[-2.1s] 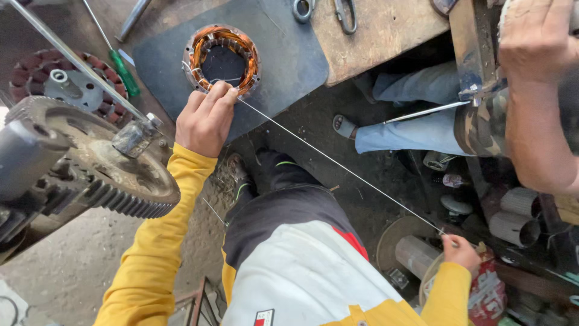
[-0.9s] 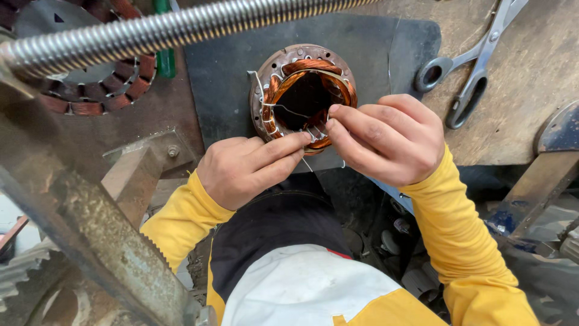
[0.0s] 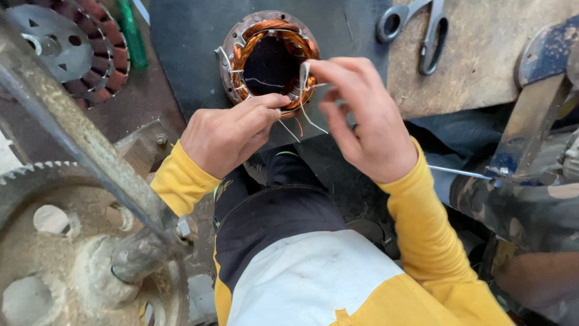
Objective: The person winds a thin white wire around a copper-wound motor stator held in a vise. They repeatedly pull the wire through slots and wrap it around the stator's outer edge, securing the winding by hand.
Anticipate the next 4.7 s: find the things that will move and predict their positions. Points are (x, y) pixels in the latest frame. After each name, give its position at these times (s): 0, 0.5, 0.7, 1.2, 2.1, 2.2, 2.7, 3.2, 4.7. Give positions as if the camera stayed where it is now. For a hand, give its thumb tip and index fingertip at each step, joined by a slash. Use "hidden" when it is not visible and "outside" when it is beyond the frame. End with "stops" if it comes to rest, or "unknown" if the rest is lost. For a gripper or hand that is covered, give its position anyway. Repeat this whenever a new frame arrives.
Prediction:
copper-wound motor stator: (270, 63) (275, 81) (275, 83) (282, 68) (275, 67) (279, 67) (281, 64) (286, 73) (264, 45)
thin white lacing wire: (302, 100) (296, 129) (334, 147) (308, 137) (296, 137) (303, 141) (296, 128) (307, 105) (348, 152)
left hand: (269, 128)/(275, 115) (272, 130)/(284, 121) (272, 127)/(279, 120) (274, 126)/(287, 114) (274, 119)/(289, 112) (274, 120)/(291, 111) (273, 127)/(289, 114) (281, 128)/(284, 129) (270, 97)/(270, 88)
right hand: (327, 101)/(322, 74) (320, 203)/(331, 206) (370, 201)/(364, 193) (304, 120)/(300, 110) (320, 158)/(317, 146) (293, 139)/(317, 117) (349, 146)/(320, 150) (294, 115)/(295, 100) (419, 252)/(419, 248)

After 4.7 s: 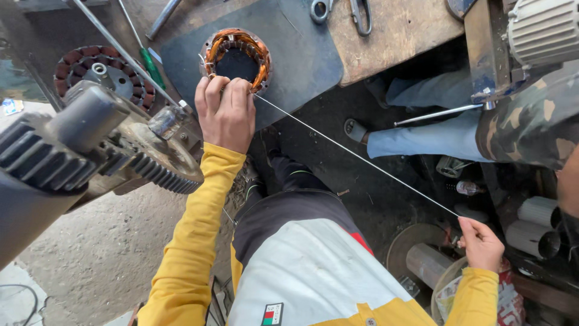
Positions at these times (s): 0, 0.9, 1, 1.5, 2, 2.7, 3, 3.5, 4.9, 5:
copper-wound motor stator: (235, 62) (235, 75) (237, 76) (239, 74) (242, 71) (236, 66) (237, 63) (232, 59) stops
thin white lacing wire: (355, 155) (316, 83) (281, 79) (265, 68) (267, 82) (276, 95) (266, 120) (321, 132) (277, 91) (273, 77)
left hand: (250, 93)/(246, 84) (252, 107)/(246, 92) (257, 110)/(252, 98) (261, 109)/(252, 91) (261, 105)/(253, 92) (256, 102)/(252, 90) (256, 96)/(251, 85) (253, 88)/(251, 81) (251, 91)/(252, 80) (252, 94)/(252, 82)
right hand: (463, 221)/(463, 218) (326, 81)/(320, 71) (297, 64)/(280, 59) (262, 65)/(249, 58) (273, 80)/(256, 74) (286, 105)/(287, 110) (279, 99)/(275, 110) (386, 199)/(392, 203) (292, 82)/(292, 104) (307, 61)/(294, 85)

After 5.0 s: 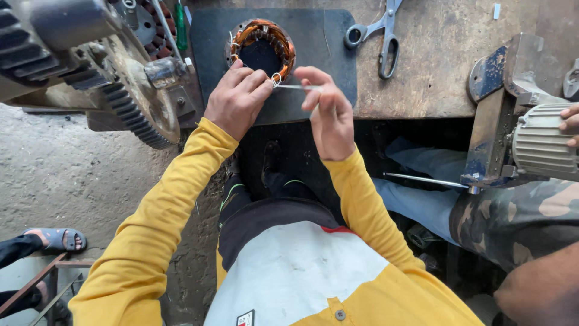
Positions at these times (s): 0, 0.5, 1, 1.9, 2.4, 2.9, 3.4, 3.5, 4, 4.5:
copper-wound motor stator: (261, 53) (259, 53) (257, 61) (256, 50) (257, 52) (252, 62) (251, 54) (247, 54) (243, 64) (242, 67)
thin white lacing wire: (291, 87) (276, 92) (275, 96) (288, 90) (283, 82) (362, 177) (360, 188) (360, 189) (342, 117) (261, 115)
left hand: (266, 94)/(270, 82) (263, 93)/(268, 81) (256, 101)/(263, 88) (268, 91)/(267, 80) (268, 90)/(269, 79) (254, 98)/(255, 92) (249, 88)/(250, 86) (247, 89)/(248, 87) (248, 107)/(250, 96) (247, 108)/(248, 97)
right hand: (330, 86)/(308, 103) (277, 92)/(287, 98) (281, 95)/(300, 102) (281, 88)/(289, 74) (290, 84)/(296, 80) (472, 272)/(457, 275) unknown

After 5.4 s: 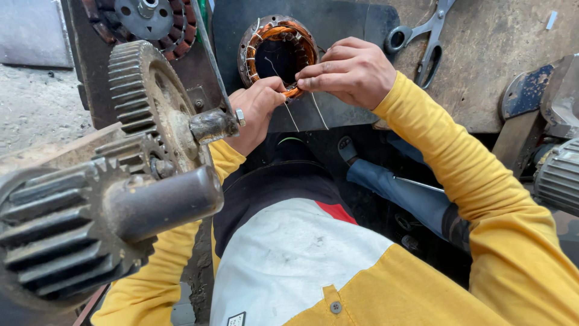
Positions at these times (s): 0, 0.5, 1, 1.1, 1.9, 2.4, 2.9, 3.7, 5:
copper-wound motor stator: (279, 57) (282, 54) (278, 50) (273, 56) (270, 48) (260, 58) (269, 67) (271, 65) (276, 69)
thin white lacing wire: (318, 110) (324, 116) (292, 113) (288, 117) (310, 88) (327, 114) (310, 98) (305, 98) (296, 116)
left hand: (277, 105)/(280, 97) (278, 103)/(287, 94) (274, 99)/(283, 87) (272, 98)/(285, 82) (270, 89)/(286, 78) (260, 102)/(269, 86) (267, 118)/(276, 102) (273, 115)/(277, 105) (277, 113)/(283, 103)
right hand: (317, 86)/(301, 82) (299, 99)/(303, 84) (304, 90)/(316, 72) (306, 88)/(331, 64) (319, 31)/(329, 29) (330, 67)/(321, 57) (295, 84)/(278, 71) (292, 87)/(279, 75) (297, 114)/(311, 122)

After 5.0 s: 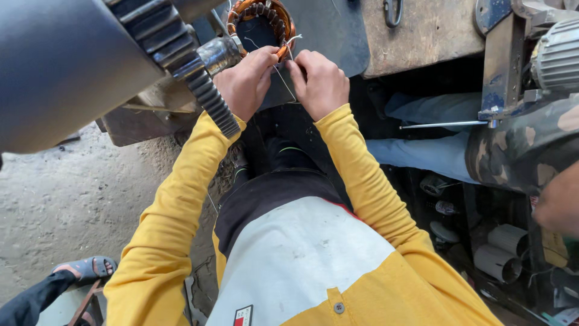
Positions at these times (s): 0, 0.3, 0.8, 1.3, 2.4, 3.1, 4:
copper-wound motor stator: (260, 29) (260, 29) (252, 24) (245, 23) (248, 22) (246, 17) (243, 19)
thin white lacing wire: (288, 68) (308, 104) (286, 77) (278, 66) (268, 62) (266, 56) (277, 46)
left hand: (272, 69)/(274, 57) (269, 72)/(273, 56) (263, 68)/(271, 49) (261, 68)/(266, 51) (261, 59)/(265, 49) (256, 54)/(257, 40) (255, 66)/(262, 47)
right hand: (288, 63)/(302, 70) (350, 157)/(357, 162) (282, 59)/(276, 43) (287, 57)/(282, 41) (272, 59)/(276, 72) (269, 55)/(283, 71) (273, 53)/(265, 39)

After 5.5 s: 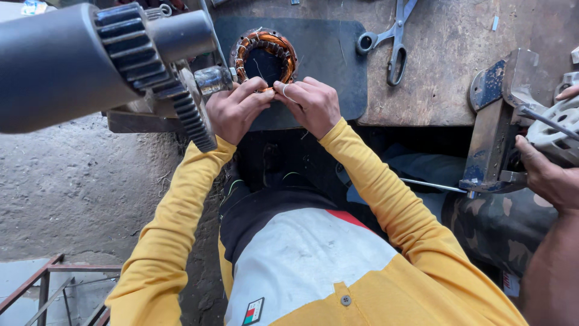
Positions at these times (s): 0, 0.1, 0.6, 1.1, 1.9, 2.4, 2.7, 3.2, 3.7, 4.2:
copper-wound motor stator: (263, 62) (264, 67) (262, 58) (261, 55) (262, 55) (266, 88) (268, 85) (269, 79) (270, 73) (279, 68)
thin white lacing wire: (284, 91) (288, 95) (285, 88) (349, 160) (346, 176) (305, 87) (289, 89) (282, 95) (300, 104) (285, 134)
left hand: (269, 106)/(272, 94) (269, 106)/(272, 96) (266, 97)/(269, 89) (263, 90)/(267, 84) (263, 96)/(271, 85) (267, 128)/(276, 114) (270, 125)/(276, 111) (270, 119)/(276, 106) (272, 114)/(278, 102) (283, 102)/(285, 95)
right hand: (279, 97)/(278, 88) (279, 98)/(278, 88) (276, 94)/(275, 82) (431, 227)/(416, 236) (433, 247)/(439, 235) (321, 81)/(309, 70) (295, 79)/(280, 68) (281, 94)/(269, 83) (295, 132)/(301, 117) (291, 161)/(293, 163)

